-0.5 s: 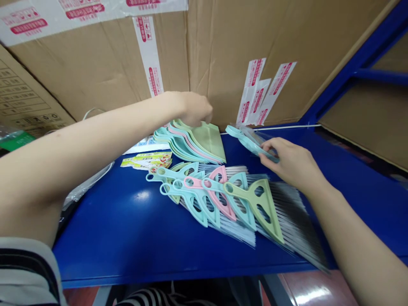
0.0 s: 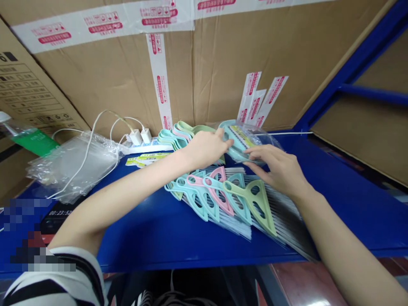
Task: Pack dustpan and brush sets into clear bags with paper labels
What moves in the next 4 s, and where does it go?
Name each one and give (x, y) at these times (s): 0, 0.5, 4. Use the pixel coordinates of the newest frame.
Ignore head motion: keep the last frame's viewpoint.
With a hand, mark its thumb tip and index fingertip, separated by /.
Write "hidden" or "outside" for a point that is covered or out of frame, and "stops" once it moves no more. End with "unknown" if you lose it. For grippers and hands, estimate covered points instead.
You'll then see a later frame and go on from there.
light blue dustpan: (241, 144) (192, 174) (83, 187)
light blue hand brush: (238, 142) (186, 172) (74, 184)
clear plastic bag: (254, 141) (217, 169) (63, 157)
yellow paper label: (242, 137) (203, 162) (168, 157)
left hand: (224, 148)/(227, 143) (167, 187)/(184, 170) (32, 216)/(28, 175)
right hand: (246, 160)/(249, 164) (210, 195)/(211, 205) (173, 157)/(162, 155)

